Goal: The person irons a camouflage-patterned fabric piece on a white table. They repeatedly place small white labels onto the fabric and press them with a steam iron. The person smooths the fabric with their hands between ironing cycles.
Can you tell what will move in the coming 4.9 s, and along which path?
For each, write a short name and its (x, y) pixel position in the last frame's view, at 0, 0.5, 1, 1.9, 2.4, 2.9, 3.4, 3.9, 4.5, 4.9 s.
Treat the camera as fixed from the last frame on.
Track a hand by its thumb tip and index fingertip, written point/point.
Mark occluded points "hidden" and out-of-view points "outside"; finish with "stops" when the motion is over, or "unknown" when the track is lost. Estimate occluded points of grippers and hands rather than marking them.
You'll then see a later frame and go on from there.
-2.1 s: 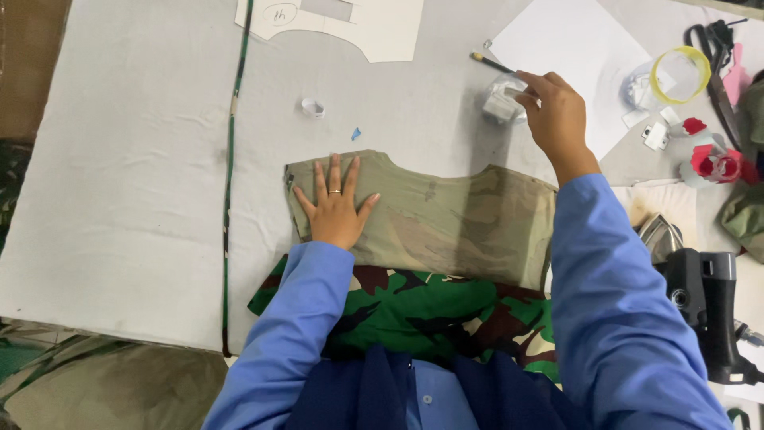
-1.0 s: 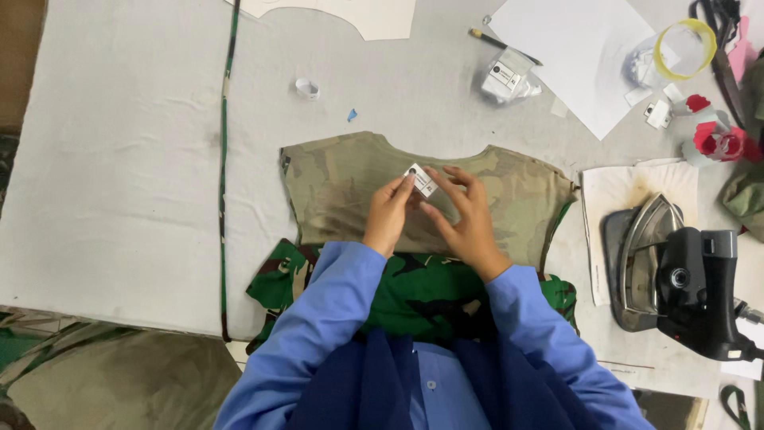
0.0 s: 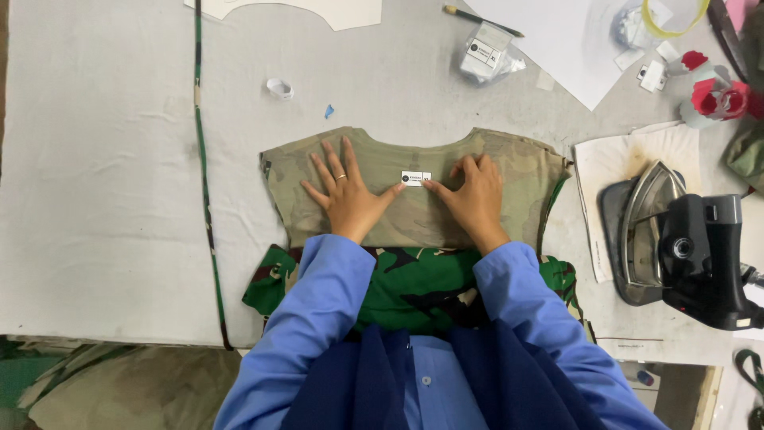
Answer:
black steam iron: (683, 245) (683, 245) (685, 241) (604, 219) (677, 257) stops
camouflage fabric piece: (415, 287) (415, 287) (415, 287) (415, 287) (415, 287) (408, 287) (413, 199) (411, 198) (414, 199) (418, 198)
left hand: (402, 190)/(343, 139) (404, 190)/(348, 140) (306, 178)/(287, 154) (292, 180)/(271, 163) (385, 258)/(387, 241) (395, 292)/(394, 291) (311, 162)/(307, 166) (309, 158)/(292, 156) (372, 187)/(359, 147) (373, 185)/(361, 145)
right hand: (429, 186)/(457, 178) (430, 188)/(459, 179) (693, 197)/(724, 188) (588, 173)/(610, 161) (505, 259)/(502, 245) (419, 308)/(433, 288) (523, 164)/(520, 151) (518, 151)/(527, 146) (481, 150)/(511, 111) (490, 150)/(494, 139)

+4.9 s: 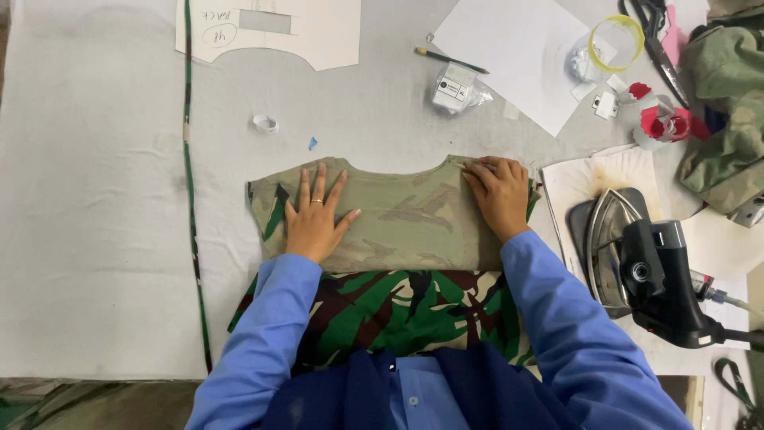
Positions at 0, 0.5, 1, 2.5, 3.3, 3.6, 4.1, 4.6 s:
black steam iron: (645, 270) (645, 270) (645, 270) (645, 270) (645, 270) (645, 270) (643, 265) (439, 211)
camouflage fabric piece: (400, 222) (398, 223) (383, 217) (388, 225) stops
left hand: (357, 211)/(344, 174) (353, 207)/(336, 171) (449, 246)/(459, 209) (352, 195)/(330, 169) (380, 211)/(330, 170) (380, 212)/(331, 170) (285, 203)/(248, 180) (269, 204)/(251, 187)
right hand: (466, 175)/(469, 165) (469, 166)/(477, 164) (462, 165)/(473, 158) (404, 211)/(434, 199) (406, 209)/(436, 200) (406, 209)/(436, 200) (648, 226)/(676, 225) (392, 233)/(403, 210)

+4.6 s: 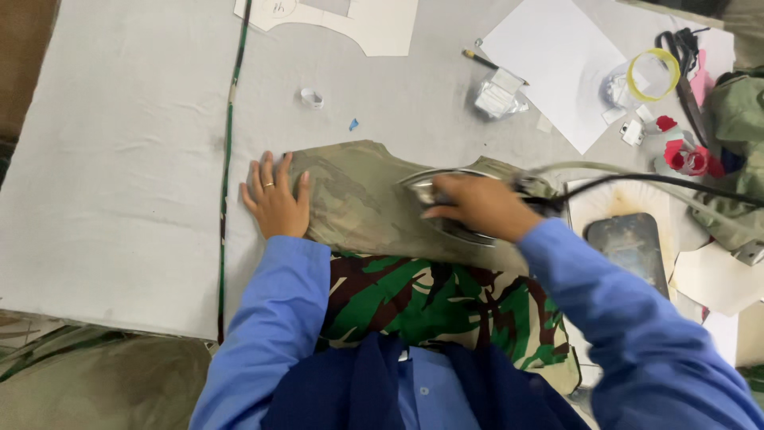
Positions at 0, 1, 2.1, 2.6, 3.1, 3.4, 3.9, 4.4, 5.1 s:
black steam iron: (472, 205) (656, 286) stops
camouflage fabric piece: (424, 301) (424, 301) (419, 303) (429, 275) (427, 212) (423, 211) (427, 207) (423, 213) (421, 213)
left hand: (306, 175)/(289, 156) (335, 218)/(319, 184) (401, 326)/(412, 317) (357, 260)/(342, 253) (360, 155)/(343, 156) (336, 167)/(320, 165) (403, 217)/(409, 190) (363, 170)/(363, 166) (372, 190)/(344, 151)
right hand: (427, 217)/(439, 198) (625, 251)/(683, 228) (466, 340)/(458, 334) (519, 280)/(525, 268) (508, 173)/(513, 174) (512, 172)/(517, 172) (445, 231)/(454, 192) (482, 186)/(499, 169) (480, 171)/(503, 145)

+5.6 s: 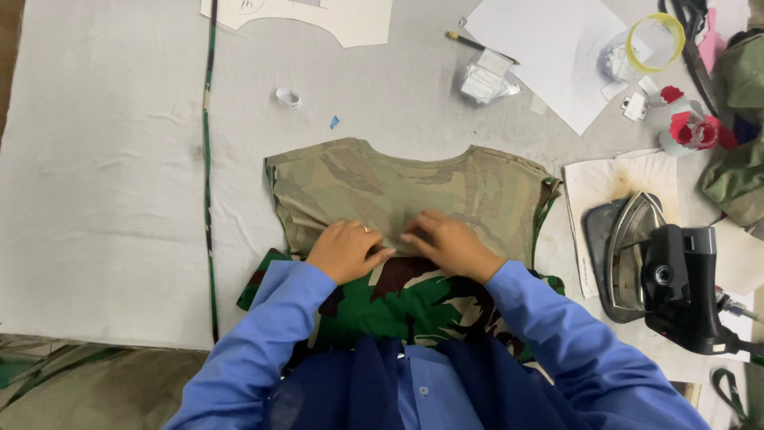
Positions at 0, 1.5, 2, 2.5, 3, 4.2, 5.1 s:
black steam iron: (666, 272) (666, 272) (666, 272) (666, 272) (666, 272) (644, 255) (674, 276)
left hand: (390, 254)/(371, 252) (390, 205)/(348, 164) (405, 205)/(355, 157) (403, 204)/(355, 156) (335, 178)/(303, 145) (293, 176)/(267, 148) (417, 325)/(407, 321)
right hand: (403, 239)/(409, 231) (429, 203)/(456, 196) (427, 204)/(456, 196) (425, 205)/(456, 196) (681, 217)/(721, 212) (660, 203)/(678, 205) (427, 338)/(434, 331)

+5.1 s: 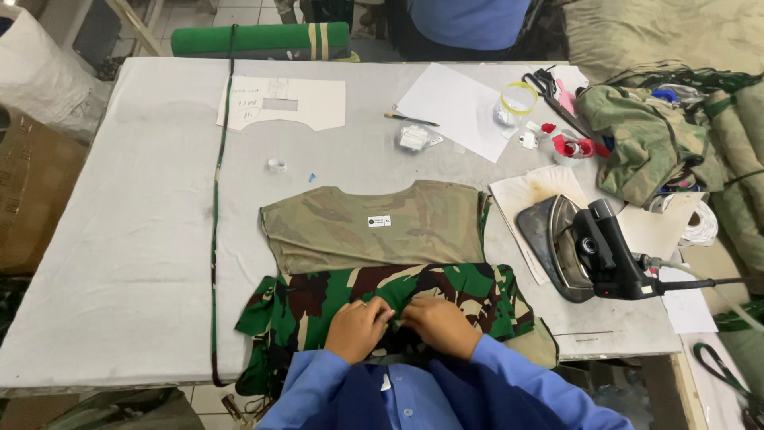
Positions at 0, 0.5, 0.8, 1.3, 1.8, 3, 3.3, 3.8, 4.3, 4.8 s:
camouflage fabric piece: (392, 299) (390, 303) (391, 305) (387, 263) (382, 228) (379, 227) (379, 227) (366, 203) stops
left hand: (391, 313)/(383, 315) (403, 338)/(397, 322) (346, 329)/(362, 315) (299, 259)/(303, 270) (313, 205)/(305, 206) (345, 212)/(327, 187) (338, 211)/(315, 189) (343, 213)/(326, 188) (341, 212)/(325, 187) (366, 215)/(352, 181)
right hand: (401, 324)/(407, 320) (407, 329)/(420, 325) (445, 321)/(431, 312) (482, 252)/(471, 251) (448, 192)/(456, 193) (426, 186)/(426, 168) (437, 191)/(439, 190) (426, 171)/(432, 155) (419, 137)/(415, 138) (394, 167)/(394, 162)

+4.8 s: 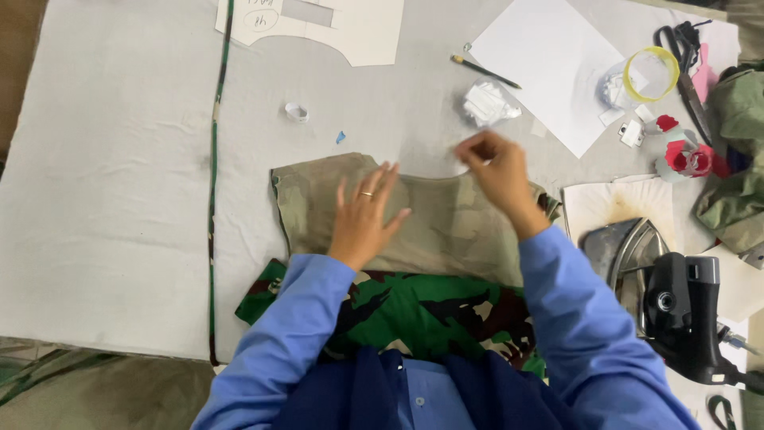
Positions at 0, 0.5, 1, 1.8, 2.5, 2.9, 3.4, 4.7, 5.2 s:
black steam iron: (671, 299) (671, 299) (671, 299) (671, 299) (671, 299) (671, 299) (671, 299) (509, 224) (662, 296)
small white label: (461, 165) (426, 214) (419, 213) (407, 216) (419, 203) (417, 202) (420, 203) (413, 206) (413, 206)
left hand: (406, 213)/(397, 166) (416, 209)/(429, 214) (410, 199)/(431, 210) (411, 219)/(406, 232) (404, 209)/(360, 161) (404, 208)/(360, 159) (405, 208)/(364, 162) (286, 187)/(273, 192) (366, 243)/(348, 209)
right hand: (457, 155)/(458, 148) (425, 216)/(430, 192) (426, 219)/(427, 210) (416, 218)/(420, 207) (433, 206)/(454, 194) (428, 208)/(455, 197) (429, 208)/(456, 198) (472, 203)/(491, 184) (647, 248)/(731, 234)

